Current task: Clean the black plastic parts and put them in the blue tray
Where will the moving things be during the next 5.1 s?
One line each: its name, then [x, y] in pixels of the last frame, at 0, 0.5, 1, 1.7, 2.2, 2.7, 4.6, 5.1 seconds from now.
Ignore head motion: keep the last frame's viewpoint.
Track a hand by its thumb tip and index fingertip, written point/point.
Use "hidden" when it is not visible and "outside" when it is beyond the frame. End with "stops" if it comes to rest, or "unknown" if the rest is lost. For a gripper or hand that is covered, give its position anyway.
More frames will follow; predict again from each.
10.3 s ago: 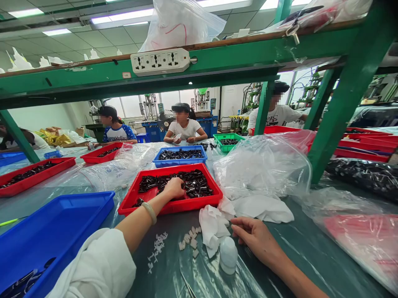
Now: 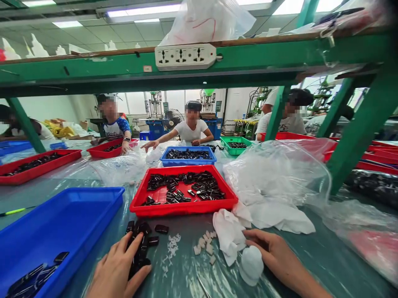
left hand: [143, 260]/[141, 233] [142, 265]/[142, 235] [142, 266]/[142, 234] [143, 263]/[142, 233] [131, 254]/[144, 248] [135, 267]/[140, 274] [166, 271]/[170, 283] [163, 253]/[171, 282]
right hand: [245, 239]/[237, 237] [245, 241]/[238, 240] [245, 241]/[238, 241] [245, 239]/[237, 236] [246, 245]/[241, 237] [247, 247]/[242, 237] unknown

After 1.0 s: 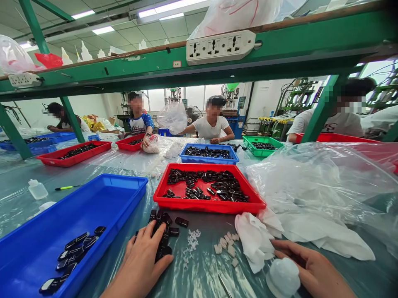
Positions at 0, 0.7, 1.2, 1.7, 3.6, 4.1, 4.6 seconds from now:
glossy black plastic part: hidden hidden hidden hidden [183, 272] [187, 271] [193, 275]
left hand: [165, 252]/[164, 223] [165, 250]/[164, 222] [156, 239]/[167, 236] [160, 252]/[164, 259] [191, 262]/[193, 275] [187, 244]/[195, 274] [196, 276]/[203, 277]

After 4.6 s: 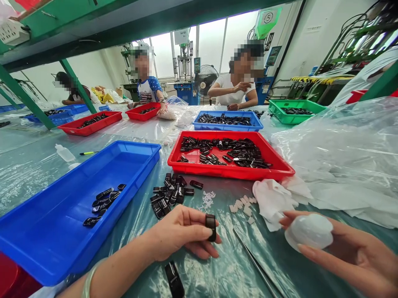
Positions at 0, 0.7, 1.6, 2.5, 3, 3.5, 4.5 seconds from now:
small translucent squeeze bottle: [309, 233] [289, 260] [275, 266] [277, 273] [278, 279] [276, 276] [273, 274]
glossy black plastic part: [211, 228] [232, 264] [242, 290] [242, 295] outside outside outside
left hand: [215, 230]/[221, 230] [239, 284]/[243, 289] outside outside outside outside outside
right hand: [293, 242]/[285, 219] [287, 258]/[270, 233] [293, 270]/[259, 246] [288, 280]/[258, 252] [291, 285]/[259, 259] outside/[258, 265] [286, 272]/[257, 257]

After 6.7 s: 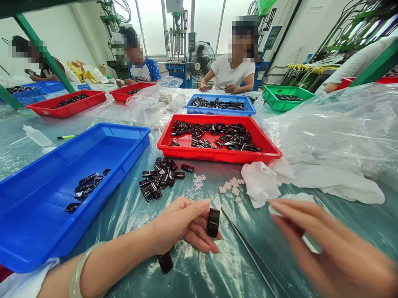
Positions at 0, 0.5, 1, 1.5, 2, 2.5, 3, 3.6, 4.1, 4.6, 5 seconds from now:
glossy black plastic part: [213, 223] [215, 228] [222, 249] [220, 240] [221, 242] [221, 238] [219, 238] [219, 240] [215, 235] [197, 210] [198, 212]
small white plastic insert: hidden hidden hidden hidden [226, 236] [225, 231] [222, 230] [221, 234] [219, 231] [198, 196] [199, 198]
left hand: [213, 198]/[220, 229] [218, 212]/[224, 236] [228, 266]/[233, 253] [224, 254]/[230, 250] [226, 254]/[229, 259] [227, 252]/[224, 258] [222, 247]/[223, 259] [221, 252]/[212, 260] [222, 247]/[224, 248] [196, 189]/[205, 218] [197, 193]/[202, 223]

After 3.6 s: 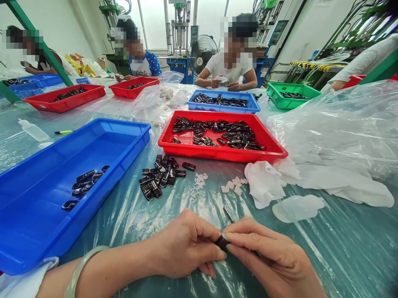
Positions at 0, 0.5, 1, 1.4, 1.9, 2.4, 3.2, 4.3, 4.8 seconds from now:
glossy black plastic part: [223, 243] [219, 238] [201, 212] [201, 214] [216, 263] [213, 236] [216, 242] [215, 249] [144, 186]
small white plastic insert: [226, 237] [223, 234] [201, 197] [203, 199] [222, 257] [216, 229] [220, 236] [218, 242] [151, 179]
left hand: [226, 256]/[216, 264] [227, 252]/[229, 252] [200, 190]/[208, 220] [201, 194]/[206, 225] [214, 286]/[217, 278] [215, 253]/[215, 257] [216, 258]/[221, 263] [216, 264]/[218, 269] [140, 192]/[147, 196]
right hand: [232, 246]/[219, 247] [239, 231]/[227, 222] [195, 195]/[199, 199] [192, 207]/[198, 202] [202, 198]/[197, 203] [216, 204]/[216, 218] [228, 243]/[221, 242] [224, 249]/[218, 254] unknown

